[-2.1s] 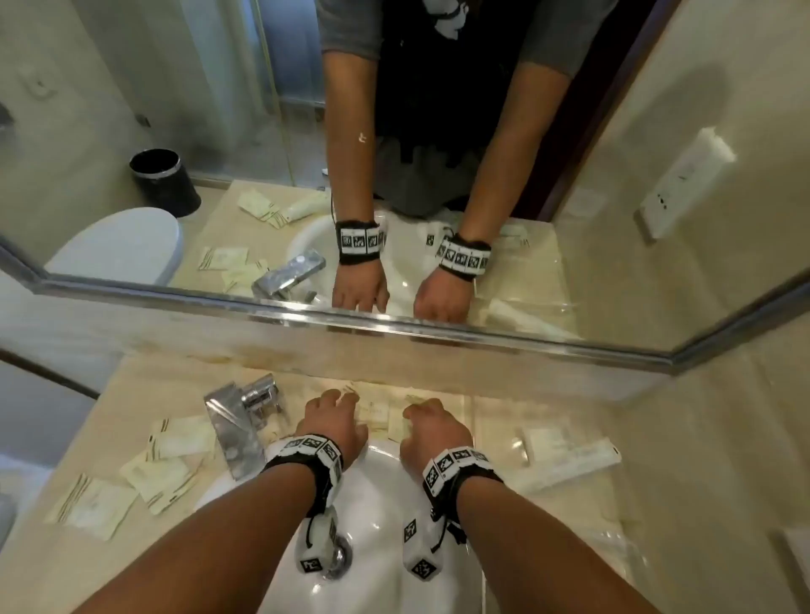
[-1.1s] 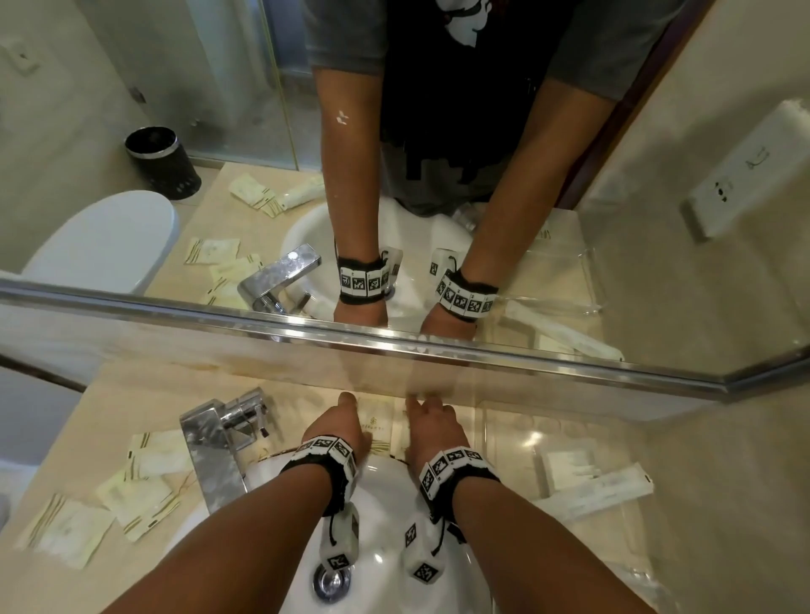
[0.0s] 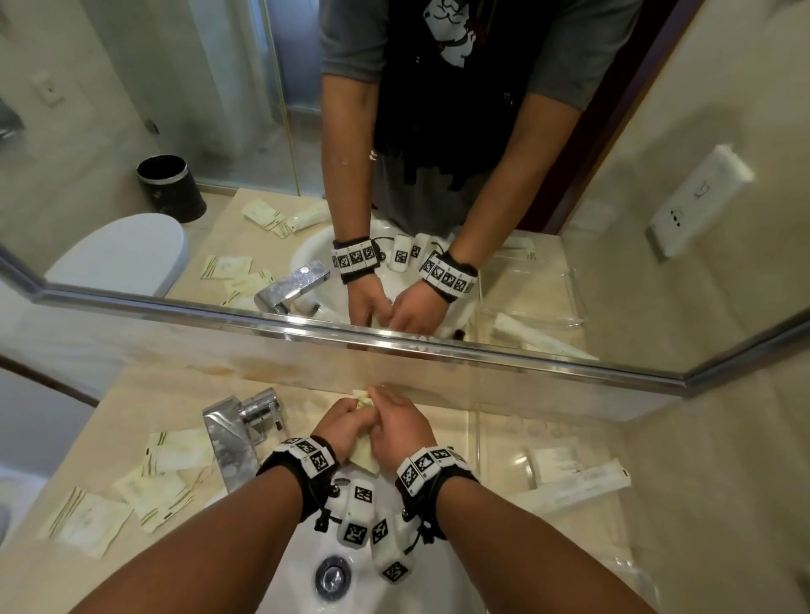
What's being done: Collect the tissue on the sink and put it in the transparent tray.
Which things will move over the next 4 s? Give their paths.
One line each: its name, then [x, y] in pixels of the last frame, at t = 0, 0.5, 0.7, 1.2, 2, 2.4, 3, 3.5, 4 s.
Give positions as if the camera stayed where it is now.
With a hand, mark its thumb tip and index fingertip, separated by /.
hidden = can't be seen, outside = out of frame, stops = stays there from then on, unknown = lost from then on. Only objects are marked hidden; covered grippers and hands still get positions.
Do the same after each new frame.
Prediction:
stack of pale yellow tissue packets: [364, 430] [368, 424] [367, 421] [371, 440] [417, 511] [492, 563] [563, 592] [576, 613] [578, 607]
left hand: [380, 422]/[373, 419] [361, 430]/[367, 408] [359, 423]/[361, 402] [370, 424]/[360, 386] [421, 569]/[410, 445] [470, 607]/[471, 509] outside/[548, 550] outside/[543, 572] outside/[563, 559]
right hand: [381, 419]/[373, 381] [378, 428]/[385, 384] [380, 422]/[392, 397] [367, 454]/[370, 445] [426, 518]/[428, 466] [481, 578]/[482, 536] [572, 605]/[557, 531] outside/[571, 564] outside/[576, 567]

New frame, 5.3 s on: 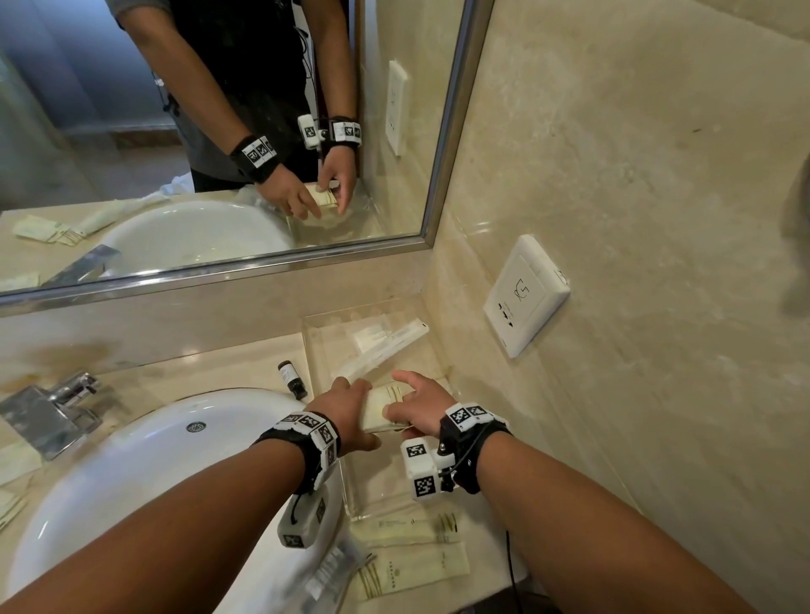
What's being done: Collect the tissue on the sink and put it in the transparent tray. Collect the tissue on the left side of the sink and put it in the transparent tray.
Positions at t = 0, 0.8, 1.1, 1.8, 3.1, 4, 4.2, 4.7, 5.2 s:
stack of pale yellow tissue packets: [386, 406] [375, 446] [374, 439] [368, 434] [386, 419] stops
bunch of pale yellow tissue packets: [13, 481] [13, 481] [13, 481] [13, 481] [13, 481] [13, 481] [13, 481] outside outside
left hand: [381, 444]/[367, 386] [341, 448]/[343, 425] [342, 458]/[366, 442] [354, 484]/[370, 456] [46, 558]/[51, 533] outside outside outside outside
right hand: [385, 414]/[391, 373] [396, 450]/[396, 434] [387, 440]/[395, 434] [387, 441]/[389, 439] [150, 493]/[155, 505] outside outside outside outside

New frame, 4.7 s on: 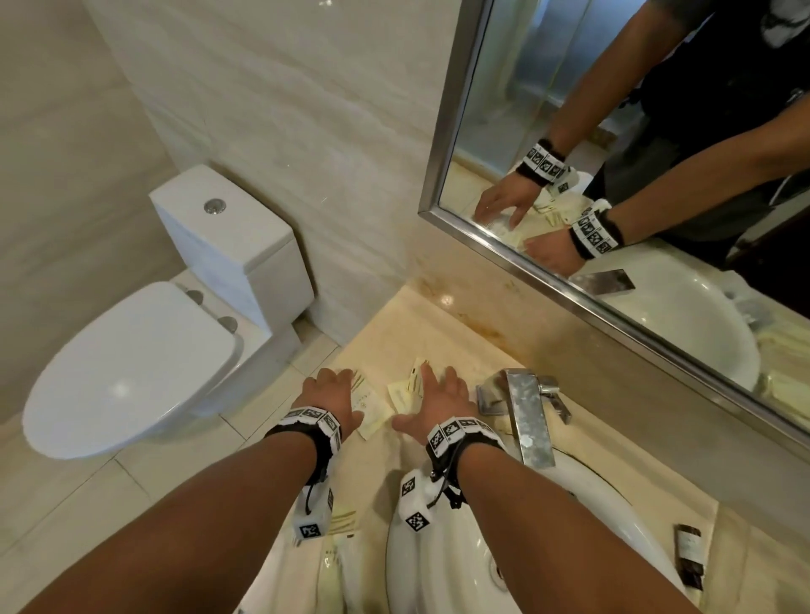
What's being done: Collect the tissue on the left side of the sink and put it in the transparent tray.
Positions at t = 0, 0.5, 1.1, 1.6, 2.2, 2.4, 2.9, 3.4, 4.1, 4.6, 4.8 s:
bunch of pale yellow tissue packets: [392, 399] [394, 402] [402, 396] [440, 418] [496, 473] [535, 495] [640, 582] outside outside outside outside
left hand: [361, 412]/[348, 373] [363, 400]/[360, 365] [390, 405]/[415, 372] [426, 425]/[437, 434] [531, 496]/[508, 481] [589, 507]/[541, 504] outside/[667, 609] outside outside outside outside
right hand: [394, 422]/[428, 363] [442, 415]/[429, 384] [415, 418]/[410, 398] [436, 461]/[450, 410] [475, 532]/[514, 467] [544, 560]/[559, 506] outside/[705, 593] outside outside outside outside

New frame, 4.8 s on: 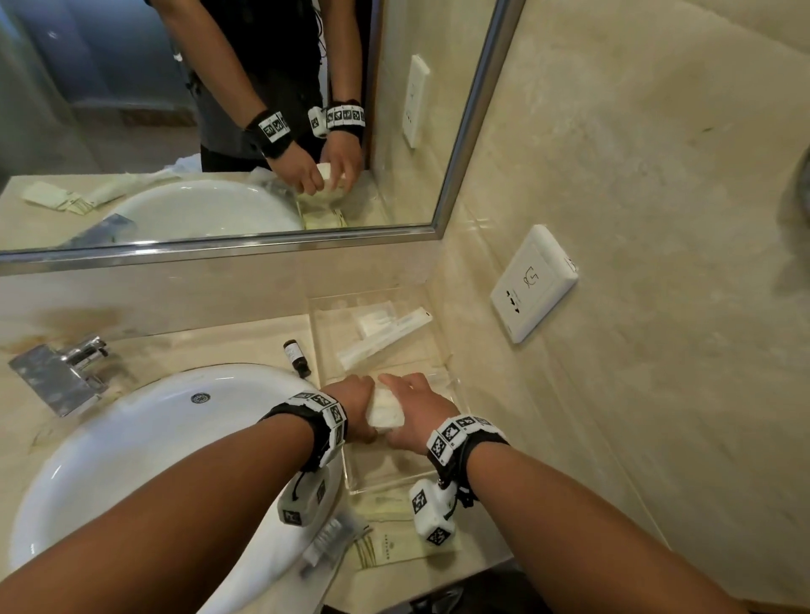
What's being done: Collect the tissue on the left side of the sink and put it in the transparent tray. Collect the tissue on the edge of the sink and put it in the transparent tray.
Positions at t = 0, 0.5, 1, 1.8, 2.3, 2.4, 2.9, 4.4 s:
bunch of pale yellow tissue packets: [385, 405] [403, 401] [433, 403] [420, 403] stops
left hand: [379, 433]/[368, 387] [404, 433]/[385, 385] [392, 419]/[391, 380] [386, 437]/[417, 422] [393, 438]/[411, 425] [392, 438]/[412, 424] [390, 439]/[410, 423] outside
right hand: [388, 437]/[384, 376] [406, 392]/[410, 364] [456, 406]/[448, 378] [432, 406]/[434, 391] [434, 419]/[427, 399] [434, 426]/[426, 398] [431, 428]/[426, 397] [149, 521]/[132, 493]

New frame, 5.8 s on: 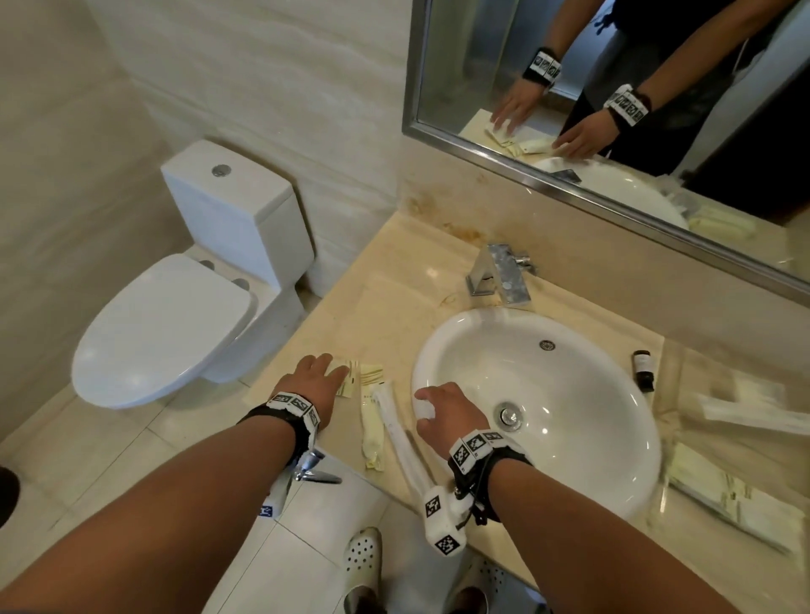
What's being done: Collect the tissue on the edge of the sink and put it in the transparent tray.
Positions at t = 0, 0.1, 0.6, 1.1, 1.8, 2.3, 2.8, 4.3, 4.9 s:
small yellow striped packet: [339, 377] [346, 378] [345, 376] [326, 378] [361, 363] [587, 416] [746, 471] [781, 490] [755, 481]
long yellow striped packet: [372, 420] [372, 420] [371, 415] [366, 402] [406, 377] [605, 451] [747, 526] [784, 514] [784, 514]
left hand: [321, 401]/[340, 365] [326, 401]/[347, 363] [327, 386]/[334, 365] [312, 392]/[315, 382] [341, 361]/[336, 358] [549, 405]/[542, 400] [691, 444]/[674, 438] [730, 479]/[729, 476] [706, 455]/[708, 454]
right hand: [424, 418]/[417, 392] [422, 423]/[416, 396] [377, 440]/[381, 437] [369, 437]/[384, 415] [420, 401]/[435, 420] [618, 471]/[619, 491] [783, 549]/[773, 542] [748, 487]/[734, 490] [747, 490]/[764, 509]

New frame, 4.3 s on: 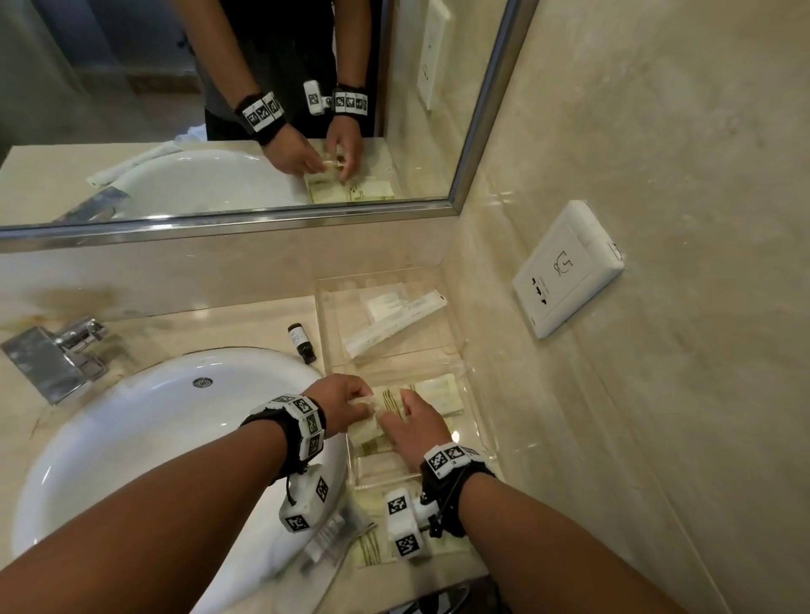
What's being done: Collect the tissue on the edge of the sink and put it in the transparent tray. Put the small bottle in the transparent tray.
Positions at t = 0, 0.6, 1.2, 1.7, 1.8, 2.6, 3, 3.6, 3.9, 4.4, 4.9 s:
small white square packet: [385, 304] [385, 304] [385, 304] [385, 304] [385, 304] [391, 287] [427, 367] [416, 395] [419, 393] stops
left hand: [372, 406]/[370, 404] [357, 395]/[362, 390] [373, 394]/[378, 385] [355, 347]/[361, 331] [357, 346]/[362, 329] [357, 343]/[359, 326] [359, 349]/[359, 330] [333, 351]/[331, 343] [311, 358]/[310, 350] [275, 367]/[269, 339] [276, 370]/[268, 338]
right hand: [378, 409]/[387, 408] [402, 396]/[411, 406] [405, 356]/[395, 352] [379, 306]/[402, 280] [377, 308]/[400, 277] [397, 289]/[400, 281] [438, 355]/[442, 344] [427, 383]/[429, 386] [421, 375]/[421, 384] [286, 365]/[286, 346] [282, 371]/[287, 360]

